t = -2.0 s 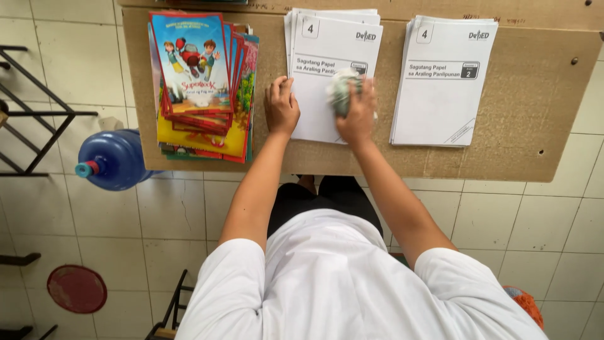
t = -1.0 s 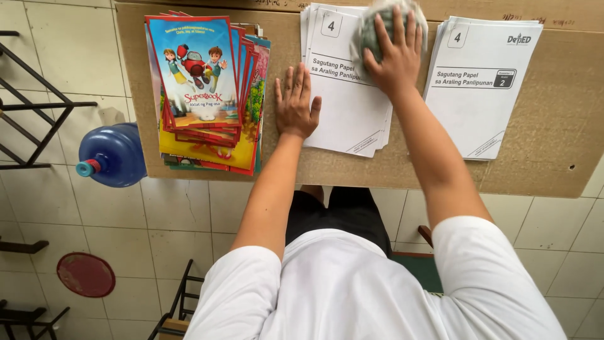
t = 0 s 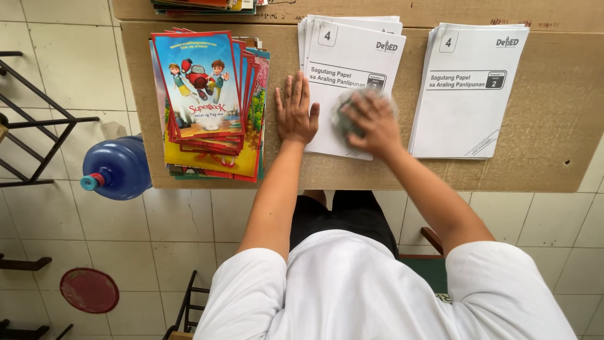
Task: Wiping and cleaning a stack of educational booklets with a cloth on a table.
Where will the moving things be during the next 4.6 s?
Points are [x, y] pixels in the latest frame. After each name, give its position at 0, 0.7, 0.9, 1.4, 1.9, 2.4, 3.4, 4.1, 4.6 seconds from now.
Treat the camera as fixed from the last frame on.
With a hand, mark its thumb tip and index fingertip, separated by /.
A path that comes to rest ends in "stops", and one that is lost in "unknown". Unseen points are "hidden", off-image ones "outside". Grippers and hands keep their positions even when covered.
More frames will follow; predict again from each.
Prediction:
grey-green cleaning cloth: [363, 117] [366, 90] [365, 33] [379, 102] [377, 109] [383, 111] [408, 109] [347, 84] [346, 143]
left hand: [320, 102]/[306, 77] [316, 98]/[305, 74] [315, 98]/[306, 73] [316, 100]/[306, 78] [316, 110]/[304, 108] [309, 115]/[306, 117] [315, 100]/[306, 84] [316, 104]/[310, 77] [321, 100]/[308, 76]
right hand: [346, 132]/[342, 105] [348, 105]/[345, 78] [334, 54]/[347, 21] [359, 100]/[374, 95] [359, 107]/[374, 105] [364, 110]/[376, 105] [386, 100]/[403, 99] [328, 100]/[334, 71] [334, 160]/[327, 139]

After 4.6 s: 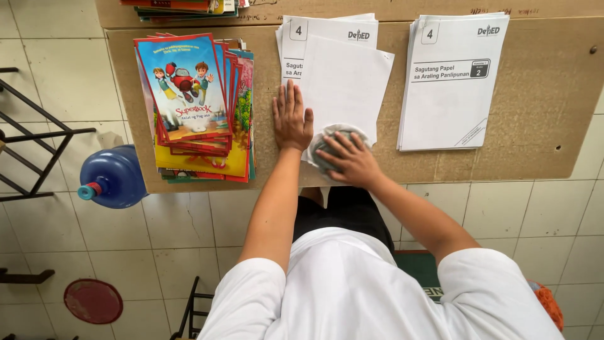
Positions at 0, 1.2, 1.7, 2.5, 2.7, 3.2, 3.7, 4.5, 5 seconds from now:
grey-green cleaning cloth: [338, 151] [352, 134] [336, 134] [386, 60] [333, 129] [382, 98] [373, 114] [386, 122] [371, 109]
white DepEd answer booklet: [343, 104] [345, 101] [345, 96] [345, 100] [344, 103] [347, 108] [342, 110] [357, 128] [341, 95]
left hand: [312, 110]/[298, 87] [313, 108]/[300, 86] [310, 109]/[300, 83] [312, 114]/[301, 86] [314, 113]/[300, 88] [316, 111]/[303, 96] [315, 114]/[302, 99] [348, 146]/[343, 117] [303, 90]/[305, 86]
right hand: [327, 168]/[319, 148] [340, 147]/[331, 121] [315, 151]/[308, 126] [358, 70]/[378, 43] [316, 139]/[317, 116] [372, 103]/[394, 95] [365, 110]/[374, 107] [377, 121]/[383, 111] [361, 120]/[375, 99]

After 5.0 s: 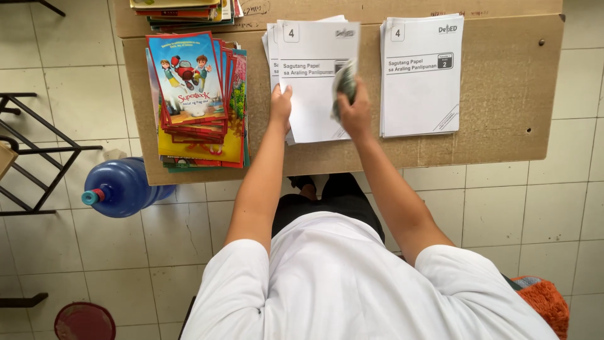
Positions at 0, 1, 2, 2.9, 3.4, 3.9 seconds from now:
grey-green cleaning cloth: [344, 87] [314, 53] [319, 118] [472, 93] [478, 96] [370, 111]
white DepEd answer booklet: [319, 82] [324, 89] [315, 95] [406, 91] [402, 93] [423, 94]
white DepEd answer booklet: [308, 78] [308, 78] [308, 78] [308, 78] [308, 78] [319, 93]
left hand: [287, 86]/[289, 83] [275, 79]/[283, 80] [291, 93]/[289, 90] [394, 104]/[390, 90] [387, 107]/[380, 95] [296, 123]/[284, 114]
right hand: [337, 96]/[347, 79] [297, 70]/[303, 42] [307, 134]/[304, 112] [461, 104]/[470, 95] [467, 100]/[488, 84] [367, 123]/[371, 104]

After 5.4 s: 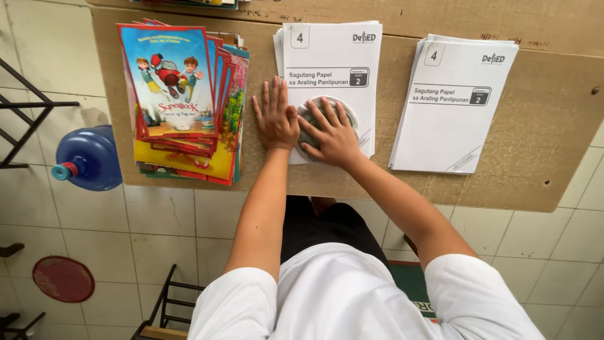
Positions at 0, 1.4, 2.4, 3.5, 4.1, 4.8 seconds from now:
grey-green cleaning cloth: [327, 126] [313, 76] [353, 103] [329, 126] [325, 57] [358, 132]
left hand: [293, 106]/[285, 82] [299, 115]/[286, 85] [303, 116]/[287, 84] [300, 107]/[285, 78] stops
right hand: [300, 143]/[296, 115] [298, 91]/[301, 59] [328, 110]/[335, 80] [306, 142]/[301, 114] [316, 80]/[303, 51] [337, 133]/[342, 112]

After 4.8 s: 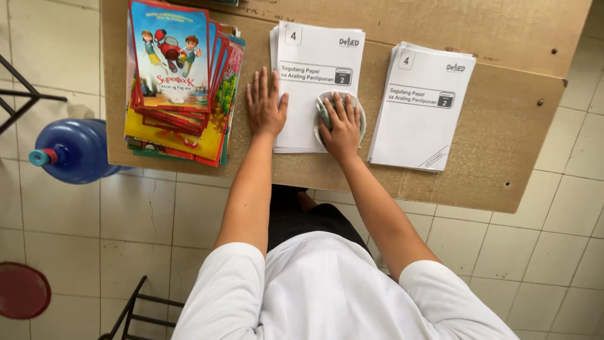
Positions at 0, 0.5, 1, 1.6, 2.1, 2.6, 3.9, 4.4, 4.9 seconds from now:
grey-green cleaning cloth: [339, 117] [336, 121] [374, 115] [314, 114] [302, 102] [299, 57] [299, 88] [336, 80] [305, 51]
white DepEd answer booklet: [316, 87] [314, 93] [338, 102] [309, 87] [309, 74] [313, 80] [309, 69] stops
left hand: [287, 93]/[275, 71] [295, 114]/[301, 91] [296, 117]/[302, 102] [279, 105]/[277, 87] [291, 107]/[275, 80] [285, 102]/[278, 84] [284, 102]/[270, 76] stops
right hand: [319, 119]/[324, 97] [322, 117]/[325, 99] [358, 107]/[364, 101] [294, 119]/[290, 100] [278, 113]/[273, 89] [288, 71]/[281, 50] [281, 101]/[282, 69] [312, 83]/[322, 57] [292, 70]/[283, 44]

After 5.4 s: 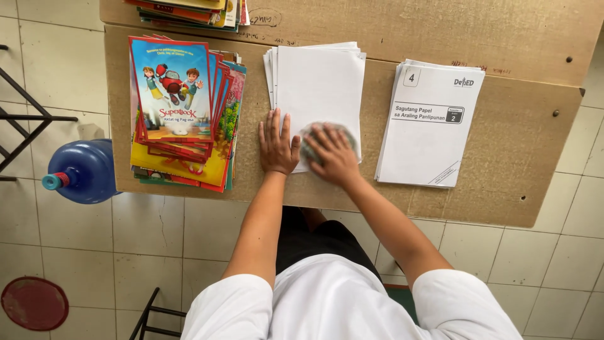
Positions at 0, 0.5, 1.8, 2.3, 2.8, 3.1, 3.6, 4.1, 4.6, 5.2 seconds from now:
grey-green cleaning cloth: [327, 145] [306, 94] [314, 82] [363, 82] [338, 77] [348, 121] [361, 93] [360, 138] [322, 148] [304, 86]
white DepEd answer booklet: [318, 110] [316, 111] [320, 106] [318, 105] [318, 106] [318, 106] [321, 109] [336, 127] [321, 107] [330, 104]
left hand: [298, 136]/[288, 113] [295, 139]/[285, 119] [296, 137]/[283, 112] [300, 133]/[291, 114] [298, 134]/[292, 114] [298, 136]/[293, 115] [300, 150]/[295, 119] [359, 167]/[342, 130] [298, 108]/[299, 109] [304, 113]/[305, 108]
right hand: [309, 156]/[306, 132] [293, 113]/[284, 88] [292, 95]/[293, 65] [337, 86]/[349, 59] [308, 83]/[318, 54] [324, 121]/[335, 111] [354, 93]/[366, 88] [349, 130]/[353, 121] [319, 145]/[322, 121] [285, 97]/[285, 72]

